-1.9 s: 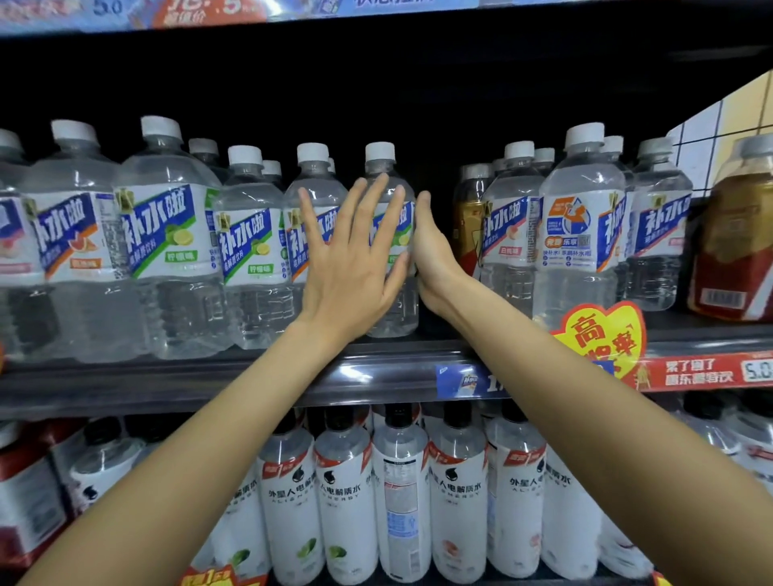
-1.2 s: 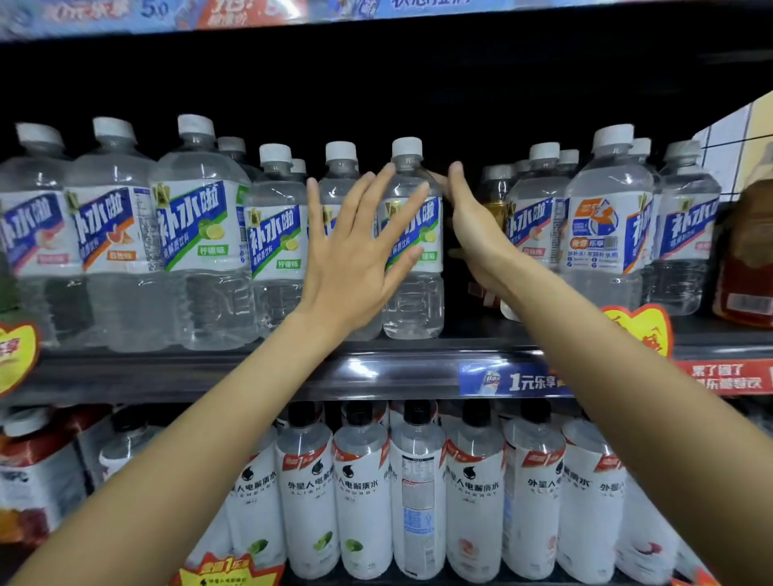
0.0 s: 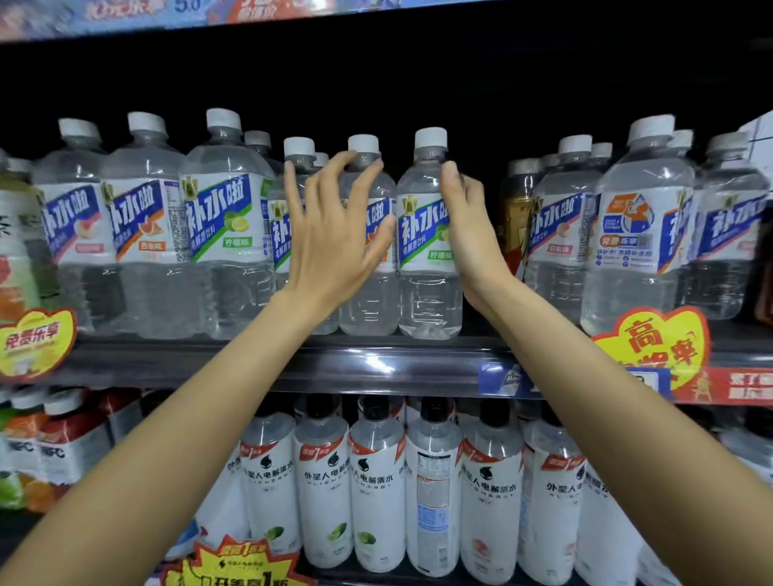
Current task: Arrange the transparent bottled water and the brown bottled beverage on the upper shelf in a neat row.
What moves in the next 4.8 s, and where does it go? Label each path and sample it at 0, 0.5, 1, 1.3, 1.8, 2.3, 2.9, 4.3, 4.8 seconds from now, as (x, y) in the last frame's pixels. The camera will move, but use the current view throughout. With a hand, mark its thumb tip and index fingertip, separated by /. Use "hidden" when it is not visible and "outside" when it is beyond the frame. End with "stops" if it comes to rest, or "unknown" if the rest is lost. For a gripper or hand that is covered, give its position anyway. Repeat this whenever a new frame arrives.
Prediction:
clear bottle with orange grapefruit label: (640, 230) (640, 230) (645, 230) (612, 231) (591, 230) (515, 234) (504, 237) stops
brown energy drink bottle: (518, 226) (518, 226) (518, 226) (518, 226) (518, 226) (518, 226) (518, 226) (554, 236) (616, 234)
left hand: (387, 206)/(366, 163) (460, 232)/(460, 187) (676, 251)/(604, 167) (636, 273)/(577, 173) (610, 267)/(563, 172) (537, 261)/(498, 185) (520, 277)/(508, 192) (543, 272)/(524, 186) (646, 259)/(599, 164)
right hand: (439, 168)/(436, 178) (482, 202)/(491, 166) (670, 240)/(689, 190) (637, 238)/(644, 209) (592, 242)/(588, 193) (519, 252)/(546, 183) (500, 255)/(519, 175) (540, 216)/(581, 133) (603, 198)/(621, 145)

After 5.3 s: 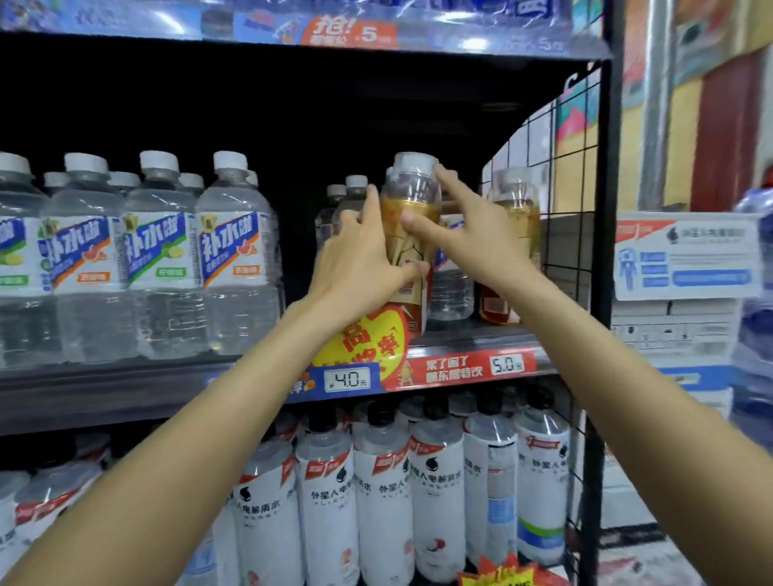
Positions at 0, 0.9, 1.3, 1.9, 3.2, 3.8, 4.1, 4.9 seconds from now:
brown energy drink bottle: (408, 246) (477, 246) (529, 247) (544, 248) stops
brown energy drink bottle: (512, 245) (512, 245) (507, 245) (501, 246) (487, 248) (496, 248) (493, 244) (485, 245)
left hand: (427, 256)/(370, 170) (502, 256)/(446, 193) (543, 245)/(490, 203) (520, 214)/(485, 215) (499, 243)/(466, 217) (476, 228)/(461, 203) (500, 275)/(466, 203) (495, 258)/(461, 189)
right hand: (402, 212)/(433, 163) (533, 249)/(531, 211) (559, 244)/(557, 200) (533, 278)/(558, 221) (520, 265)/(578, 219) (531, 262)/(576, 229) (514, 265)/(582, 233) (523, 259)/(583, 248)

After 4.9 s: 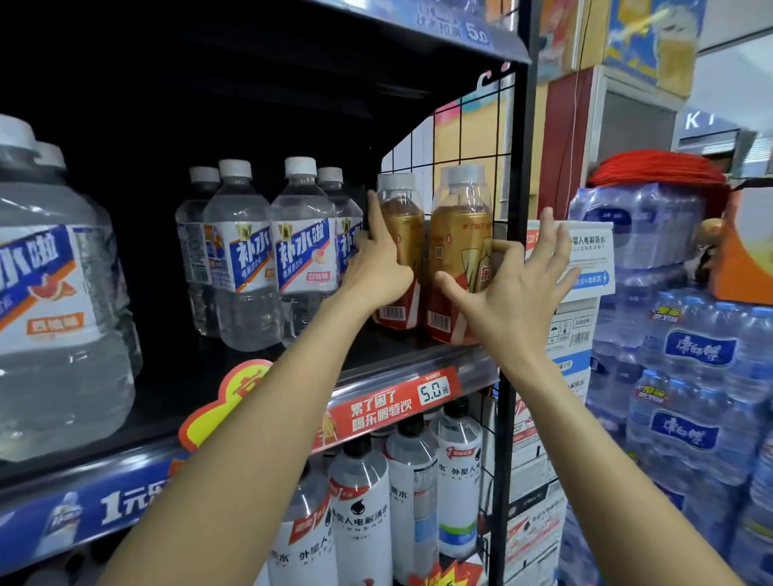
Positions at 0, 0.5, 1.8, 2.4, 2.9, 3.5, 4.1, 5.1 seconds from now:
brown energy drink bottle: (397, 251) (404, 253) (418, 248) stops
clear bottle with pink peach label: (304, 250) (304, 250) (304, 250) (306, 255) (242, 260) (202, 268) (169, 274) (158, 277)
clear bottle with blue and orange label: (242, 255) (242, 255) (242, 255) (242, 255) (242, 255) (243, 255) (221, 266) hidden
left hand: (406, 264)/(368, 186) (421, 252)/(375, 187) (369, 229)/(360, 189) (335, 294)/(265, 193) (304, 297)/(233, 175) (251, 299)/(217, 193) (241, 293)/(189, 194) (232, 270)/(215, 211)
right hand: (440, 270)/(493, 258) (438, 270)/(490, 262) (399, 267)/(392, 230) (298, 257)/(329, 216) (269, 195)/(257, 172) (247, 225)/(262, 191) (207, 185)/(172, 229) (323, 251)/(344, 194)

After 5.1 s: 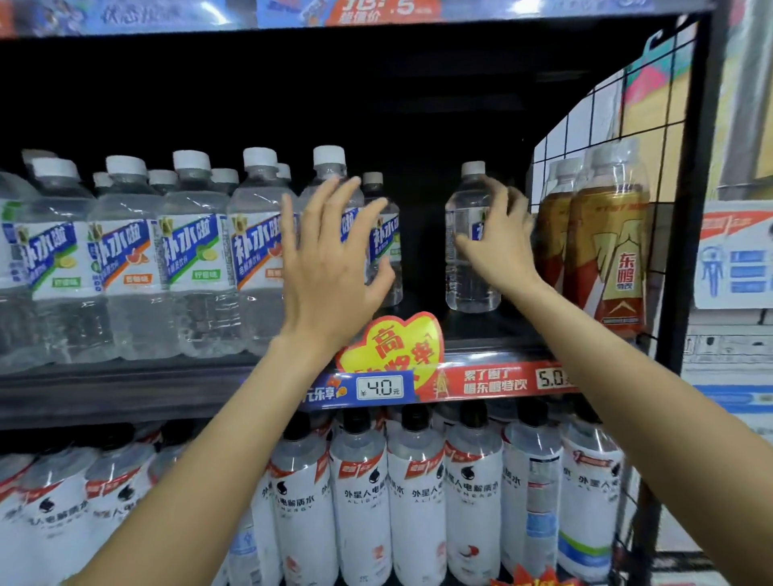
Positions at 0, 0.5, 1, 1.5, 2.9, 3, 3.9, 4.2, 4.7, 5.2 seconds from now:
clear bottle with pink peach label: (473, 238) (437, 242) (427, 243) (472, 238) (471, 237) (471, 237) (475, 240) (465, 243) (408, 245) (400, 246)
clear bottle with green lemon label: (379, 242) (379, 242) (379, 242) (379, 242) (395, 241) (394, 242) (395, 240) (395, 240) hidden hidden
left hand: (380, 246)/(372, 201) (411, 251)/(383, 192) (413, 243)/(392, 186) (368, 234)/(363, 192) (365, 241)/(355, 192) (365, 240)/(355, 193) (363, 241)/(355, 192) (367, 229)/(355, 192) (431, 246)/(391, 175) (410, 237)/(387, 181)
right hand: (458, 237)/(483, 185) (425, 224)/(451, 179) (407, 244)/(437, 187) (454, 233)/(489, 179) (386, 253)/(413, 197) (387, 248)/(415, 191) (447, 249)/(460, 183) (442, 231)/(453, 167) (420, 247)/(433, 197) (421, 190)/(427, 181)

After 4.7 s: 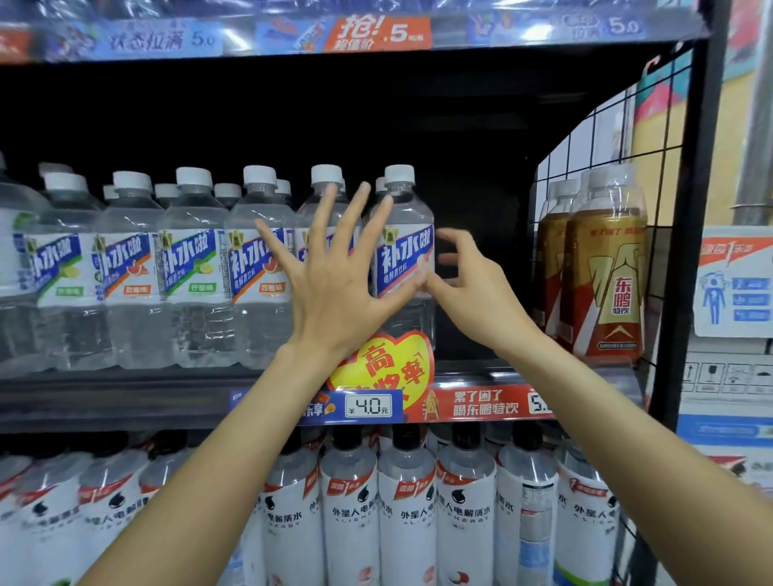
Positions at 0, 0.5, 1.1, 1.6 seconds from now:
left hand: (424, 265)/(386, 194) (403, 255)/(383, 200) (395, 245)/(380, 195) (343, 253)/(336, 206)
right hand: (414, 265)/(428, 216) (418, 208)/(425, 198) (426, 205)/(394, 216) (377, 203)/(381, 205)

